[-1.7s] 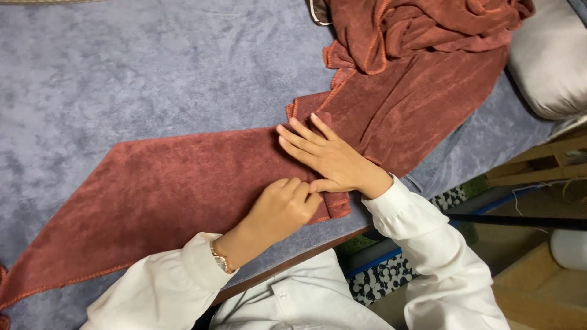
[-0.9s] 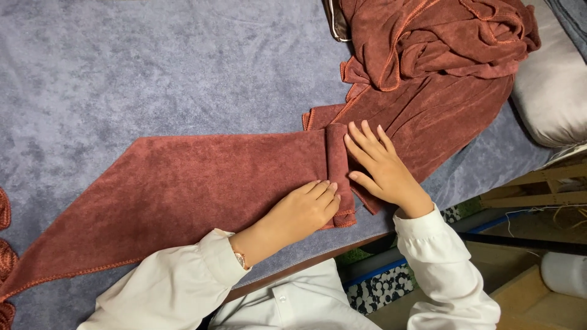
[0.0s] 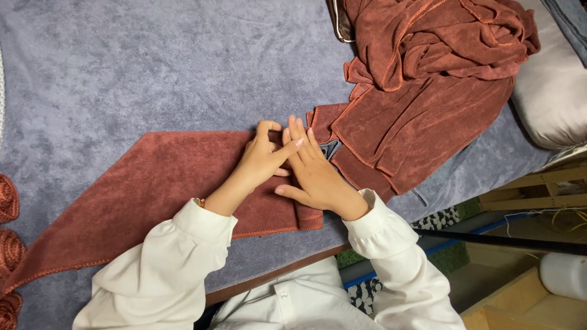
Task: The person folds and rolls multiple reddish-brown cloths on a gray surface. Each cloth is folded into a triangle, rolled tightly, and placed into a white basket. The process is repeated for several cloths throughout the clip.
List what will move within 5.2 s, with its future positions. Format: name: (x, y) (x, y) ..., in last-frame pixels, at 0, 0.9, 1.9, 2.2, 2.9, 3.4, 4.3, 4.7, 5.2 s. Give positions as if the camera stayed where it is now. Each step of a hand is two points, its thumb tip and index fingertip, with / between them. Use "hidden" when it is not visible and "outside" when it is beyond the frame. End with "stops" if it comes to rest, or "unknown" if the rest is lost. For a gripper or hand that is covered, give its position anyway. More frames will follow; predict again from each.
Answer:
reddish-brown cloth: (188, 174) (193, 181) (194, 191) (189, 197) (188, 199) (257, 205) (232, 214) (239, 210) (220, 212)
left hand: (301, 142)/(282, 131) (313, 163)/(307, 162) (302, 186)/(288, 160) (293, 224)/(275, 203) (264, 227)/(268, 231) (325, 246)/(323, 244) (287, 250)/(277, 244) (168, 240)/(134, 236) (109, 260)/(101, 266)
right hand: (271, 192)/(282, 131) (320, 221)/(328, 196) (310, 190)/(296, 167) (274, 195)/(252, 161) (254, 203)/(228, 156) (332, 216)/(303, 178) (268, 217)/(234, 169) (279, 209)/(251, 181) (241, 205)/(213, 174)

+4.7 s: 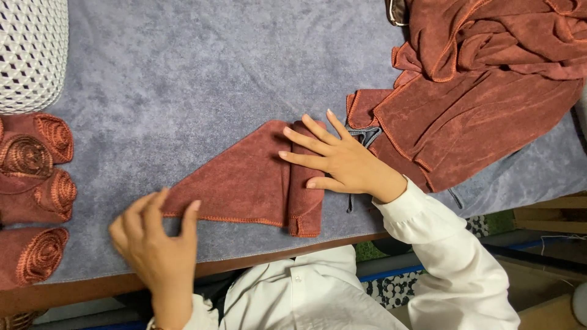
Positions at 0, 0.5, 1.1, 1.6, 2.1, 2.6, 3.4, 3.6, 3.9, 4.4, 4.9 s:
reddish-brown cloth: (266, 182) (247, 182) (234, 183) (223, 170) (228, 171) (230, 162) (236, 115) (241, 50) (237, 42) stops
left hand: (197, 202)/(167, 192) (142, 213)/(135, 217) (139, 229)/(131, 230) (183, 201)/(181, 206) (242, 224)/(248, 214) (206, 227)/(221, 232) (244, 161)/(247, 167) (231, 73)/(232, 89) (231, 84)/(231, 80) (231, 81)/(231, 77) (231, 86)/(236, 83)
right hand: (306, 186)/(281, 155) (269, 177)/(245, 143) (204, 168)/(184, 121) (160, 160)/(130, 104) (152, 166)/(119, 114) (245, 52)/(215, 17) (247, 46)/(240, 49) (263, 38)/(258, 27) (250, 89)/(245, 72) (241, 87)/(246, 81) (248, 85)/(249, 80)

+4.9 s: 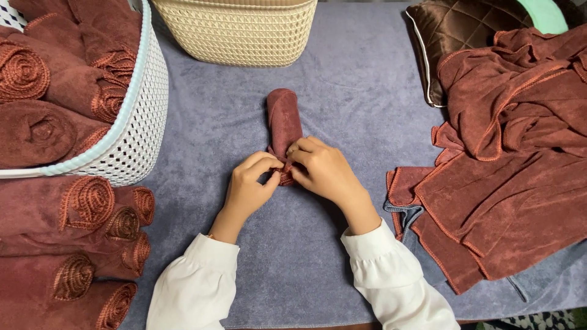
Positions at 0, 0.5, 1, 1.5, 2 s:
left hand: (277, 169)/(282, 168) (271, 168)/(269, 160) (275, 169)/(273, 168) (274, 166)/(270, 174) (268, 164)/(271, 169)
right hand: (292, 168)/(293, 164) (284, 161)/(288, 163) (280, 162)/(281, 163) (285, 178)/(284, 160) (282, 181)/(280, 161)

